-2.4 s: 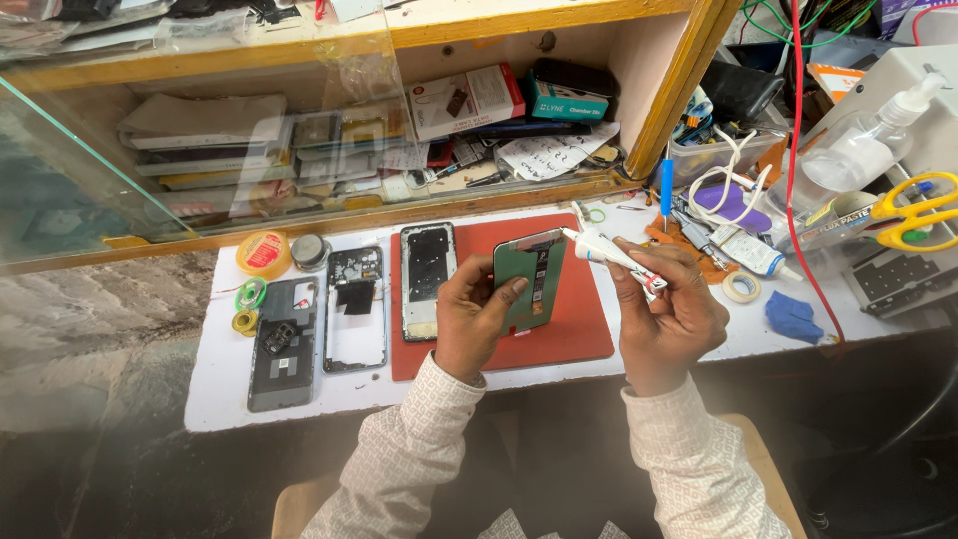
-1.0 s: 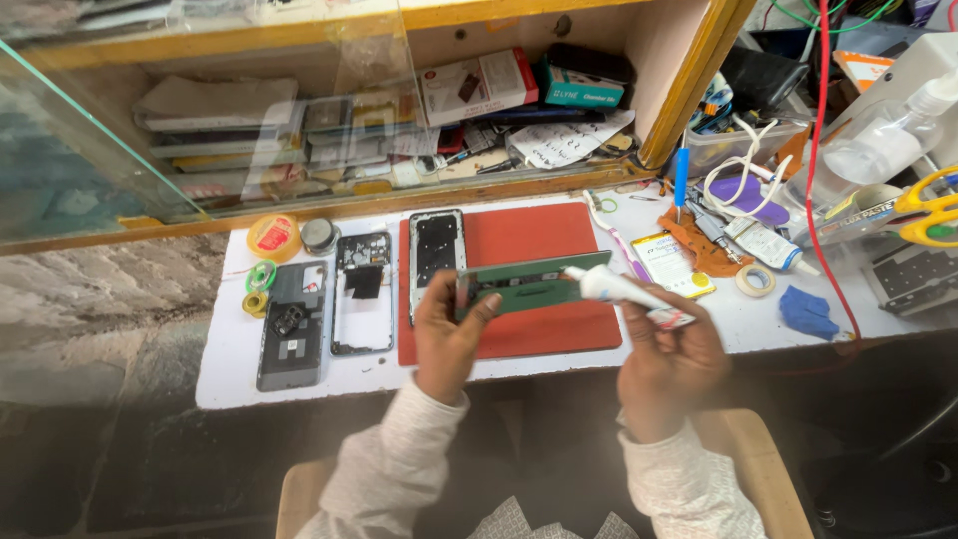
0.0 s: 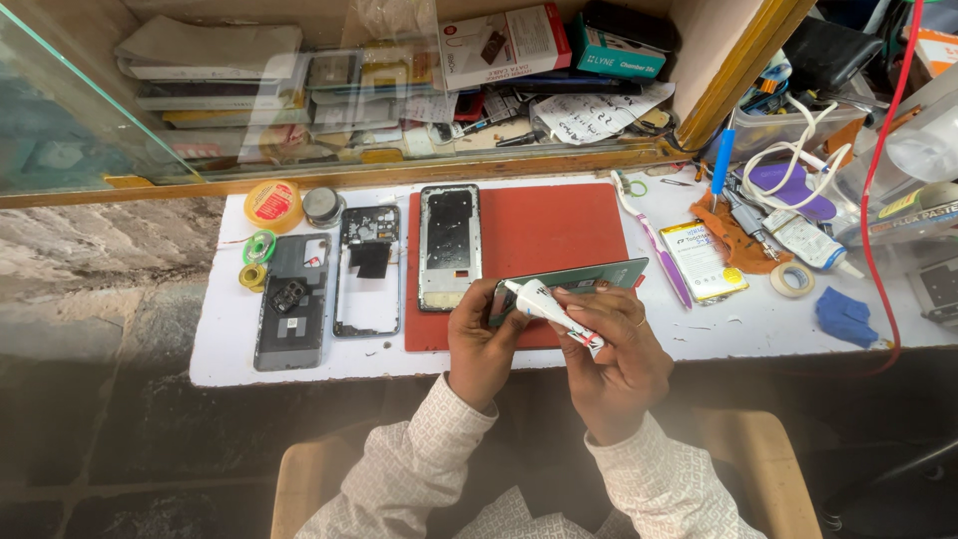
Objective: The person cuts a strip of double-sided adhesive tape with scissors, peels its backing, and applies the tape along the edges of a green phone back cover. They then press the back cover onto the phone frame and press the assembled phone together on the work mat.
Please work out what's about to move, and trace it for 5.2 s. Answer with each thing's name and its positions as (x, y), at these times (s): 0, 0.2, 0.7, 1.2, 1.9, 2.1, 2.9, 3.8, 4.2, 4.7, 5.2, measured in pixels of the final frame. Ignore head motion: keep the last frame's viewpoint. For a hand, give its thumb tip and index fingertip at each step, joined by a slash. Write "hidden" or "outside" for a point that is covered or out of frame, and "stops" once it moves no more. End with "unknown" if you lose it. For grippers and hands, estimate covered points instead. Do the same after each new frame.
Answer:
white glue tube: (554, 313) (566, 310) (599, 307) (627, 301) (671, 292) (688, 292) (713, 291) (762, 315) (737, 301) stops
left hand: (527, 309)/(517, 292) (530, 307)/(519, 292) (534, 308)/(522, 293) (535, 307)/(524, 292) (534, 308)/(523, 293) (535, 305)/(524, 289) (535, 305)/(520, 278) (515, 303)/(506, 274) stops
right hand: (554, 320)/(572, 307) (566, 317)/(583, 303) (595, 315)/(614, 298) (624, 311)/(645, 295) (671, 302)/(694, 287) (685, 299)/(707, 285) (714, 297)/(733, 282) (755, 324)/(792, 310) (728, 309)/(762, 294) (724, 309)/(757, 297) (724, 301)/(758, 290)

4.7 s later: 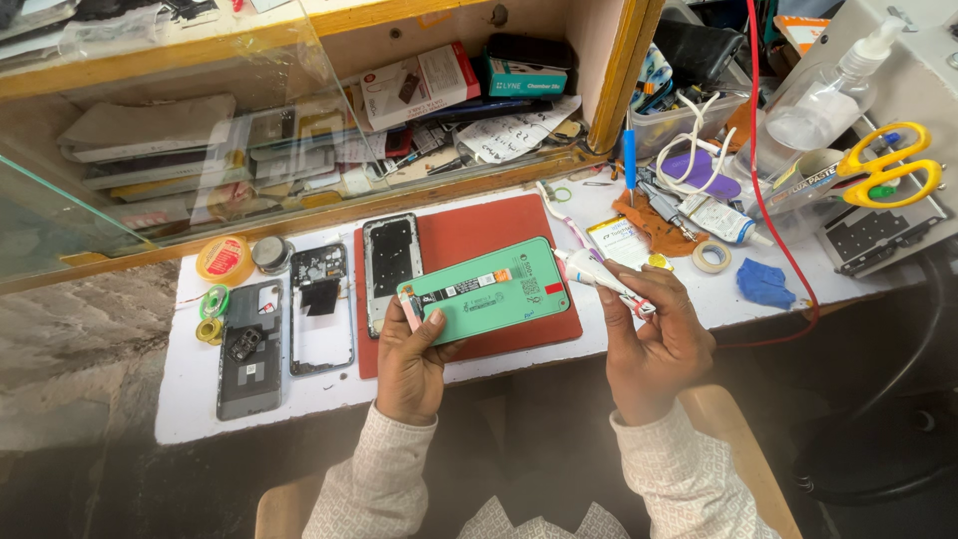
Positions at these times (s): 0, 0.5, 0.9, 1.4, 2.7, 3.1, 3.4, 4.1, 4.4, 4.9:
phone display panel with green back: (484, 293) (485, 297) (471, 277) (478, 278) (500, 259) stops
white glue tube: (608, 281) (604, 278) (673, 284) (613, 317) (393, 373) (301, 380) (311, 371) (416, 393) (443, 392) (445, 390)
small white glue cap: hidden hidden hidden hidden hidden hidden hidden (421, 324) (451, 321) (456, 317)
left hand: (438, 312)/(424, 290) (438, 315)/(422, 289) (440, 304)/(409, 283) (474, 298)/(432, 287) (367, 358)/(404, 339) (275, 361)/(295, 326) (296, 349)/(315, 320) (412, 369)/(428, 331) (438, 369)/(452, 331) (443, 368)/(454, 328)
right hand: (603, 291)/(625, 275) (601, 284)/(622, 269) (664, 287)/(688, 270) (622, 324)/(634, 311) (457, 356)/(450, 348) (300, 246)/(286, 245) (300, 240)/(290, 241) (446, 322)/(438, 298) (471, 320)/(465, 297) (476, 315)/(470, 293)

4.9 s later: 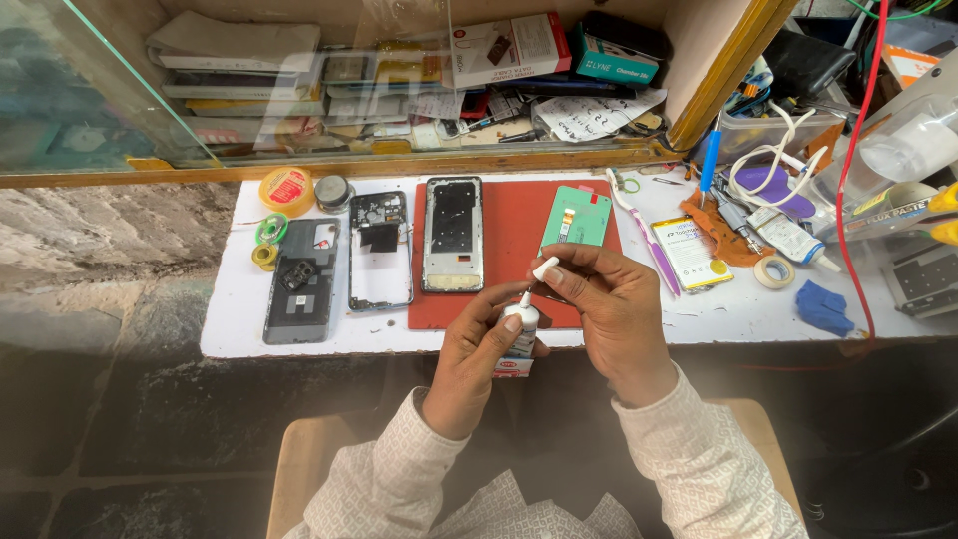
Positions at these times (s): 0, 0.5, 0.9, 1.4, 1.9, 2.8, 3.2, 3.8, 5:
phone display panel with green back: (576, 225) (576, 225) (576, 225) (576, 225) (576, 225) (576, 225) (576, 225) (580, 243) (602, 311)
white glue tube: (518, 340) (504, 336) (508, 337) (514, 332) (550, 338) (812, 196) (793, 214) stops
small white glue cap: (546, 269) (534, 269) (530, 274) (536, 311) (656, 248) (821, 161) (812, 184) stops
left hand: (515, 320)/(528, 284) (508, 319)/(521, 285) (511, 322)/(523, 293) (529, 329)/(516, 284) (555, 352)/(534, 282) (566, 392)/(563, 385) (538, 347)/(521, 327) (560, 232)/(525, 218) (552, 263)/(546, 259)
right hand: (556, 274)/(552, 252) (543, 274)/(538, 252) (540, 276)/(535, 257) (528, 291)/(543, 306) (552, 314)/(572, 341) (790, 207)/(795, 194) (741, 243)/(767, 225) (621, 248)/(621, 229) (627, 292)/(604, 291)

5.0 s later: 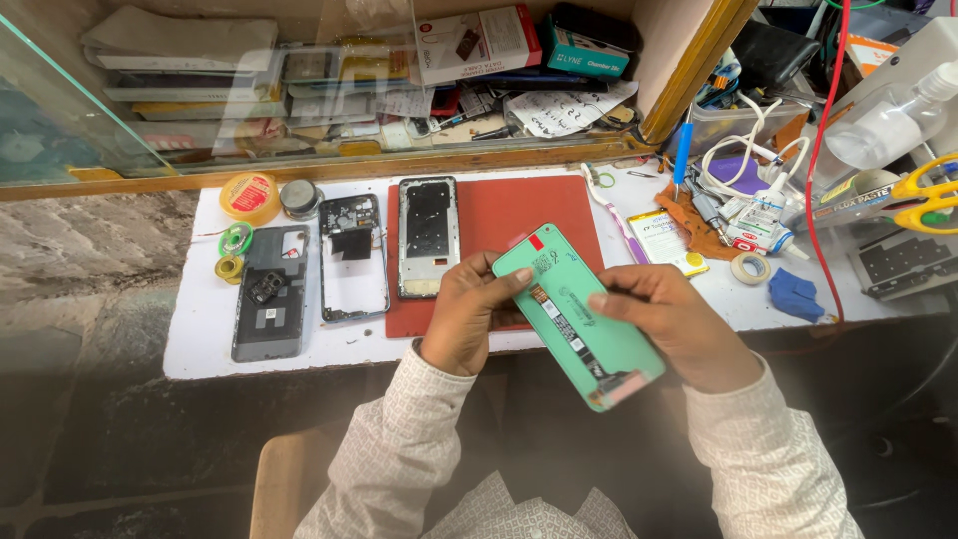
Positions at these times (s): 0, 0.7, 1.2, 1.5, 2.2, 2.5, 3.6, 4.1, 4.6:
phone display panel with green back: (578, 317) (649, 333) (704, 288) (693, 287) (690, 270) (705, 237) (589, 183) (598, 192) (624, 186)
left hand: (526, 270)/(520, 265) (549, 303)/(570, 287) (561, 313)/(545, 281) (563, 304)/(559, 287) (553, 276)/(544, 274) (303, 300)/(288, 289) (473, 286)/(381, 246) (478, 283)/(388, 258) (437, 258)/(366, 225)
right hand: (602, 298)/(579, 297) (577, 361)/(617, 258) (653, 358)/(683, 218) (646, 360)/(670, 214) (670, 339)/(666, 217) (700, 299)/(686, 187) (589, 259)/(580, 151) (601, 270)/(595, 157) (632, 268)/(620, 145)

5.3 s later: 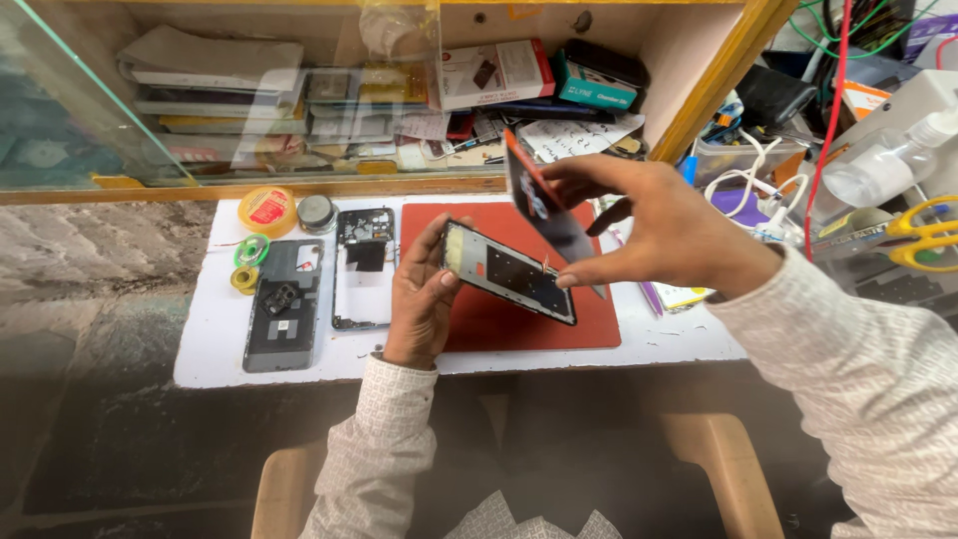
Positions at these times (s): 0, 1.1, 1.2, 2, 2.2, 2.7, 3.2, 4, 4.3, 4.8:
phone display panel with green back: (551, 213) (466, 237) (473, 242) (515, 262) (522, 248) (515, 232) (511, 233) (506, 233) stops
silver and black phone frame: (509, 274) (514, 295) (517, 297) (510, 265) (515, 251) (510, 236) (508, 236) (503, 236) stops
left hand: (455, 274)/(446, 216) (448, 282)/(447, 224) (448, 280)/(448, 224) (446, 248)/(470, 186) (457, 218)/(481, 164) (451, 192)/(501, 160) (453, 192)/(500, 160) (490, 208)/(493, 162) stops
right hand: (565, 285)/(540, 172) (482, 298)/(464, 204) (493, 303)/(479, 209) (514, 316)/(529, 226) (516, 297)/(539, 214) (506, 279)/(534, 209) (502, 281)/(529, 209) (499, 279)/(523, 208) (496, 281)/(517, 209) (494, 280)/(513, 207)

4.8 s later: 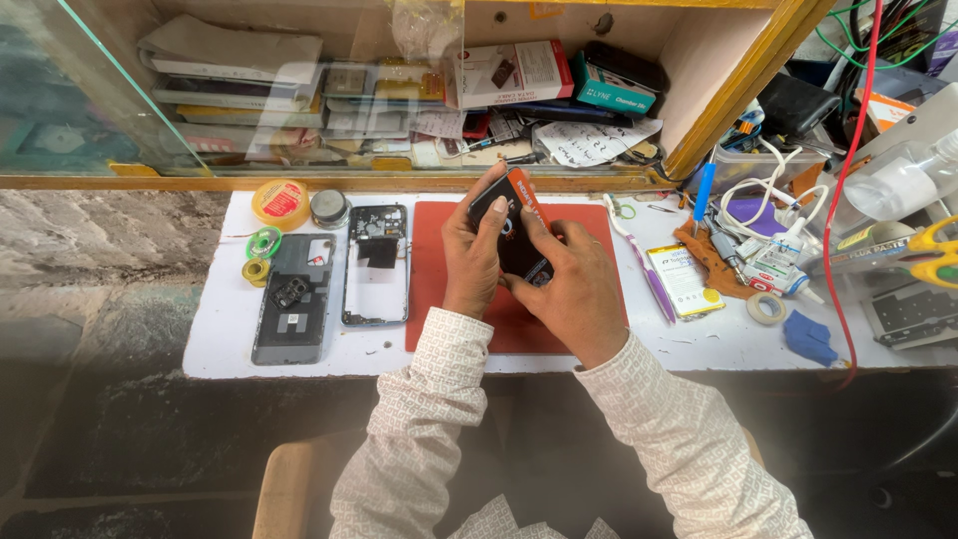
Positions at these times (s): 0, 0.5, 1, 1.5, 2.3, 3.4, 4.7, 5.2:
phone display panel with green back: (513, 231) (513, 231) (513, 232) (507, 231) (487, 237) (567, 265) (557, 270) (544, 279)
silver and black phone frame: (510, 235) (510, 235) (510, 236) (504, 235) (485, 240) (568, 262) (558, 265) (544, 273)
left hand: (503, 202)/(502, 166) (501, 203)/(500, 167) (499, 200)/(500, 167) (494, 199)/(495, 166) (429, 206)/(424, 175) (561, 238)/(561, 222) (521, 277)/(511, 237) (515, 275)/(513, 262)
right hand: (505, 282)/(528, 208) (506, 282)/(525, 208) (506, 281)/(525, 209) (502, 280)/(519, 211) (546, 274)/(563, 247) (592, 248)/(603, 209) (581, 279)/(587, 256) (567, 281)/(570, 265)

